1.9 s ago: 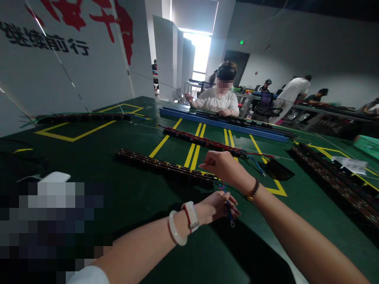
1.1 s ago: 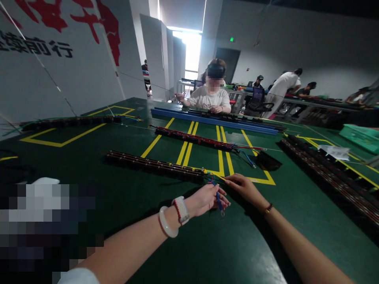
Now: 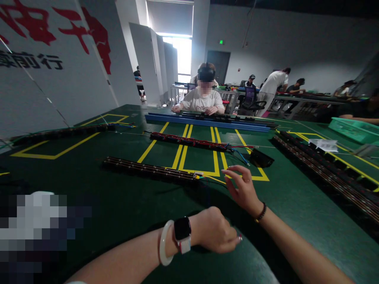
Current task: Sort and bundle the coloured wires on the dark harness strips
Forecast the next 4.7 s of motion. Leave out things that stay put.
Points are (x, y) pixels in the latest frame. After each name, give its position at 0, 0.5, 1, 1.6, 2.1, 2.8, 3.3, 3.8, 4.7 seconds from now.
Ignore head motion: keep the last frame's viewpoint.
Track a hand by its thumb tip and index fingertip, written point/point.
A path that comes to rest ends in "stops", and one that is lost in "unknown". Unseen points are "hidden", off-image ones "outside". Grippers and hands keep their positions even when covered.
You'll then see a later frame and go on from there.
short dark harness strip with coloured wires: (154, 171) (149, 170) (157, 171) (200, 150) (199, 147) stops
long dark harness strip with coloured wires: (317, 170) (317, 170) (317, 170) (317, 170) (317, 170) (317, 170) (325, 171) (334, 172) (295, 154)
left hand: (239, 240)/(226, 241) (237, 277)/(221, 267) (237, 268)/(222, 264) (237, 265)/(222, 259) (238, 261)/(223, 252) (241, 259)/(225, 251) (239, 257)/(225, 249) stops
right hand: (229, 180)/(222, 172) (186, 184)/(181, 171) (215, 177)/(215, 178) (249, 163)/(248, 165) (242, 157)/(245, 155) (327, 179)/(337, 183) unknown

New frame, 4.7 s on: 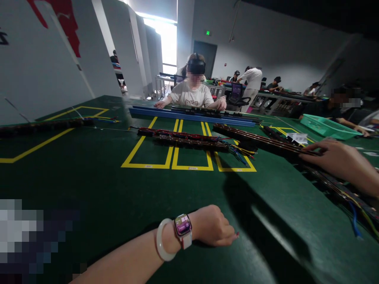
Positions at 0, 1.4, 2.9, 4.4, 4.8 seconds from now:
long dark harness strip with coloured wires: hidden (132, 174) (124, 177) (128, 177) (127, 177)
left hand: (236, 240)/(222, 236) (235, 245)/(223, 240) (232, 222)/(221, 228) (220, 188)/(224, 193) (218, 191)/(223, 194)
right hand: (299, 156)/(303, 152) (220, 165)/(219, 162) (215, 190)/(221, 187) (218, 197)/(216, 197) (217, 203)/(214, 194)

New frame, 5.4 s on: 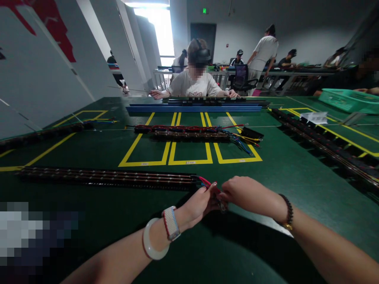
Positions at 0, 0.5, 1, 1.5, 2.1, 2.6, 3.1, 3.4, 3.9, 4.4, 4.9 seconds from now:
long dark harness strip with coloured wires: (115, 177) (116, 176) (115, 175) (113, 176) (111, 177) (107, 177) (109, 177) (109, 176) (115, 175) stops
left hand: (217, 185)/(222, 193) (217, 185)/(223, 191) (216, 187)/(221, 198) (218, 187)/(224, 197) (215, 187)/(221, 190) (220, 190)/(223, 193) (218, 188)/(221, 195) (214, 187)/(220, 195) (213, 187)/(217, 199) (213, 192)/(209, 208) (217, 194)/(222, 203)
right hand: (222, 194)/(230, 198) (221, 186)/(232, 192) (217, 166)/(221, 172) (217, 168)/(224, 177) (225, 192)/(235, 203) (204, 171)/(209, 177) (196, 162)/(210, 171) (219, 159)/(221, 162) (218, 171)/(225, 179) (218, 171)/(224, 178) (212, 190)/(203, 185)

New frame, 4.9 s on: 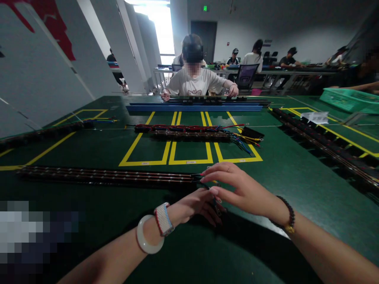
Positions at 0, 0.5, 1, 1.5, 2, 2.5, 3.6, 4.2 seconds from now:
long dark harness strip with coloured wires: (115, 176) (115, 176) (114, 177) (113, 177) (115, 176) (113, 176) (110, 171) (110, 170)
left hand: (217, 194)/(222, 204) (217, 188)/(219, 202) (214, 190)/(217, 203) (212, 179)/(225, 205) (210, 177)/(224, 199) (216, 185)/(224, 190) (218, 176)/(222, 181) (219, 176)/(223, 185)
right hand: (212, 190)/(203, 185) (216, 186)/(209, 185) (218, 183)/(213, 176) (217, 191)/(222, 198) (214, 195)/(222, 201) (217, 190)/(220, 196) (219, 189)/(214, 177) (223, 190)/(225, 194)

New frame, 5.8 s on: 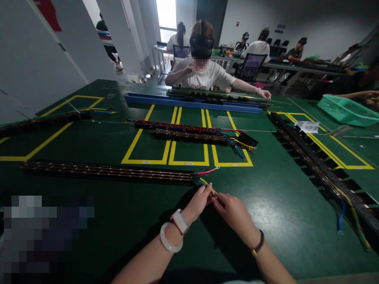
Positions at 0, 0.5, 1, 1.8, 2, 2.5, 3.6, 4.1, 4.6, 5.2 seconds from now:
right hand: (215, 199)/(216, 204) (213, 181)/(217, 189) (207, 175)/(210, 181) (218, 167)/(216, 174) (218, 167)/(216, 174) (218, 167)/(216, 174) (205, 184)/(210, 174) (207, 187)/(217, 191) (208, 192)/(210, 191) (211, 190)/(210, 190)

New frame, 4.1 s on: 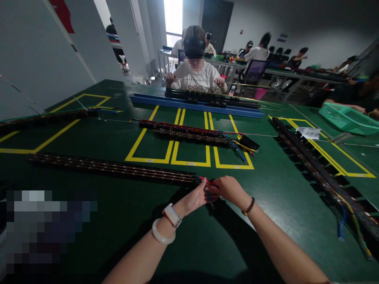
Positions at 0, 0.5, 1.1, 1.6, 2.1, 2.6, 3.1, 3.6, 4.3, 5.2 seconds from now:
left hand: (208, 179)/(218, 190) (212, 184)/(217, 190) (212, 184)/(214, 190) (213, 184)/(217, 182) (213, 182)/(217, 189) (215, 185)/(217, 190) stops
right hand: (208, 187)/(218, 192) (209, 192)/(211, 191) (212, 191)/(211, 190) (214, 195)/(210, 182) (217, 197)/(217, 193) (220, 191)/(221, 199) (216, 162)/(218, 171) (210, 158)/(214, 166) (218, 197)/(221, 205) (196, 171)/(196, 175)

